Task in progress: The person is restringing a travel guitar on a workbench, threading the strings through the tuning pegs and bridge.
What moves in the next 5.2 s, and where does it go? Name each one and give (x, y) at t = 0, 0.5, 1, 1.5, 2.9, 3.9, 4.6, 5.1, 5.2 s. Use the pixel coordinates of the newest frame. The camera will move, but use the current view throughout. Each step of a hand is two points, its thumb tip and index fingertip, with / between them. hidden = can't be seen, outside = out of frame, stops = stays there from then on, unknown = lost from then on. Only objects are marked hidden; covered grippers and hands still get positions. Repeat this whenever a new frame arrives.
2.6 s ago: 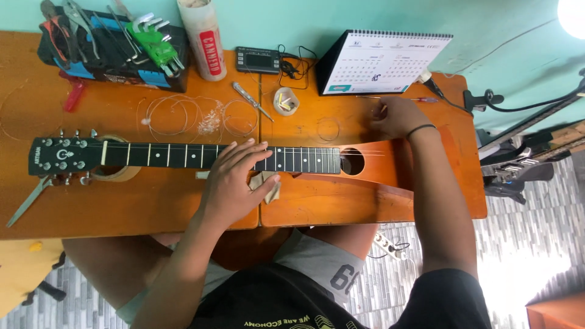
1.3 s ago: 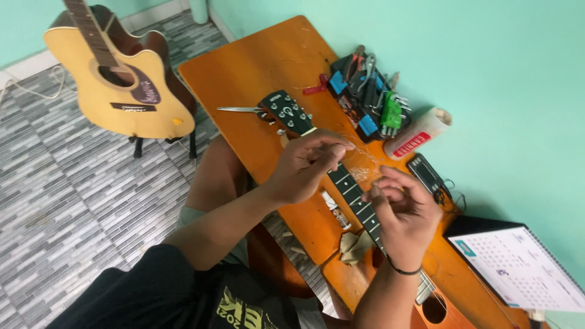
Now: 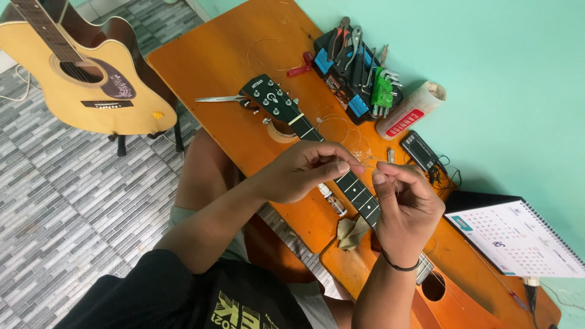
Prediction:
thin metal guitar string: (369, 167) (372, 163) (368, 169) (358, 171) (369, 180) (358, 167) (360, 173) (363, 180) (366, 176)
left hand: (347, 168)/(361, 172) (342, 163)/(365, 150) (344, 167)/(358, 169) (344, 171)/(346, 169) (359, 182)/(348, 171) (357, 173)/(370, 159) (346, 162)/(347, 157) (354, 186)/(353, 168) (358, 183)/(358, 170)
right hand: (377, 171)/(382, 165) (378, 172)/(382, 162) (383, 172)/(375, 172) (367, 171)/(382, 181) (367, 176)/(376, 180) (363, 171)/(353, 175) (368, 187)/(367, 190) (359, 180)/(370, 195) (364, 176)/(377, 196)

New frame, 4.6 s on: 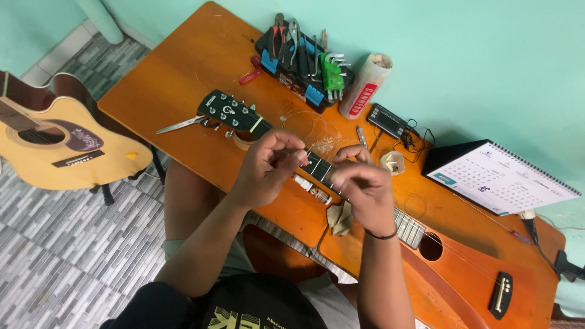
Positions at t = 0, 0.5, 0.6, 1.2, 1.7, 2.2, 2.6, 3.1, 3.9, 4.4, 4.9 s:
thin metal guitar string: (320, 161) (326, 167) (328, 162) (329, 161) (342, 155) (334, 166) (330, 168) (343, 169) (355, 166) (369, 174) (407, 198)
left hand: (303, 155)/(304, 149) (316, 175)/(313, 158) (318, 172)/(317, 159) (310, 165)/(321, 151) (311, 163)/(322, 143) (318, 173)/(320, 154) (315, 172)/(323, 155) (310, 163)/(326, 141) (324, 167)/(333, 163) (330, 196)/(339, 171) (361, 192)/(385, 181)
right hand: (331, 173)/(331, 175) (324, 167)/(338, 178) (328, 162)/(345, 177) (340, 163)/(331, 172) (362, 155)/(354, 155) (337, 164)/(354, 175) (338, 173)/(345, 169) (348, 171)/(340, 169) (383, 165)/(373, 162) (396, 165)/(377, 168) (436, 196)/(407, 199)

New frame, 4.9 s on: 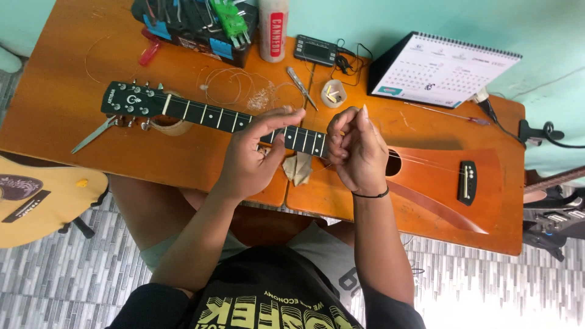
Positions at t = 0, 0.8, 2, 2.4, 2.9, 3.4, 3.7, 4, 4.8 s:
thin metal guitar string: (338, 123) (403, 155) (349, 168) (326, 163) (337, 152) (339, 135) (331, 157) (327, 149) (324, 117)
left hand: (285, 135)/(302, 114) (346, 165)/(361, 166) (332, 158)/(327, 191) (328, 160)/(320, 181) (329, 154)/(326, 149) (295, 129)/(296, 132) (320, 162)/(321, 160) (319, 154)/(318, 157) (285, 128)/(286, 127)
right hand: (365, 111)/(339, 125) (418, 142)/(394, 152) (354, 150)/(336, 153) (322, 165)/(327, 156) (341, 144)/(347, 143) (374, 135)/(373, 130) (337, 139)/(338, 149) (333, 150)/(325, 145) (375, 124)/(362, 120)

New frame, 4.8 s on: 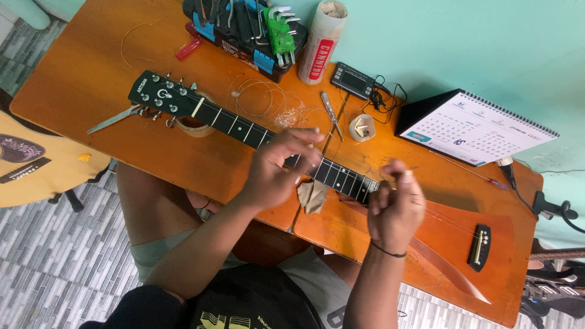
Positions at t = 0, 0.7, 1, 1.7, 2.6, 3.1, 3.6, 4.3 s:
thin metal guitar string: (356, 157) (360, 187) (354, 181) (348, 169) (356, 156) (464, 190) (343, 214) (405, 281)
left hand: (317, 163)/(317, 161) (343, 195)/(344, 192) (340, 187)/(345, 178) (328, 167)/(328, 163) (209, 92)/(202, 91) (212, 91)/(206, 96) (362, 195)/(362, 187) (420, 267)/(409, 256)
right hand: (405, 175)/(392, 167) (368, 186)/(366, 172) (363, 181)/(363, 177) (374, 173)/(364, 168) (486, 205)/(499, 194) (490, 219)/(502, 213) (361, 254)/(348, 221) (411, 267)/(412, 260)

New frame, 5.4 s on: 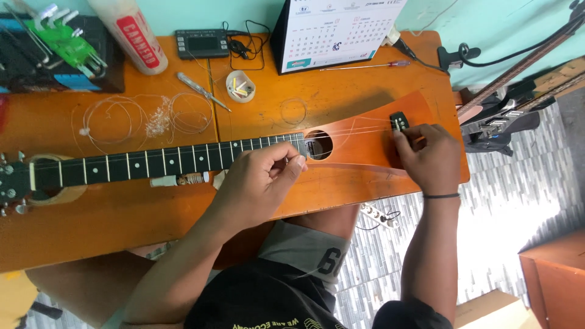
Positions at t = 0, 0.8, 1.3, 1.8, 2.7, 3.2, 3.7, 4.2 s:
thin metal guitar string: (352, 131) (350, 145) (217, 162) (50, 182) outside outside outside outside
left hand: (301, 160)/(298, 183) (287, 164)/(289, 185) (23, 211)/(48, 201) outside outside outside outside outside
right hand: (403, 135)/(407, 137) (400, 133)/(400, 131) (349, 128)/(358, 130) (111, 177)/(113, 175) outside outside outside outside

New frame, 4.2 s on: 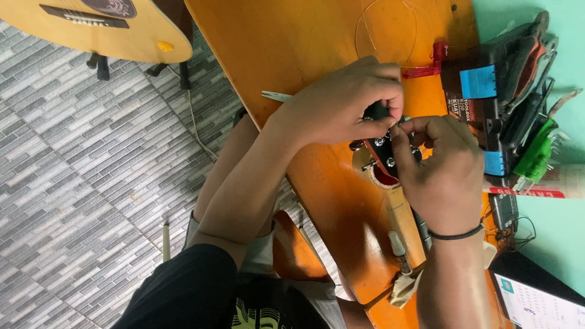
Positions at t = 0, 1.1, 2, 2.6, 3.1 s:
thin metal guitar string: (396, 126) (394, 130) (405, 138) (408, 140) (405, 154)
left hand: (391, 122)/(386, 122) (390, 121)/(381, 123) (387, 116)/(379, 115) (394, 110)/(377, 113) (393, 110)/(378, 110)
right hand: (400, 131)/(405, 134) (404, 137)/(406, 138) (401, 117)/(403, 120) (402, 122)/(400, 127) (404, 121)/(400, 121)

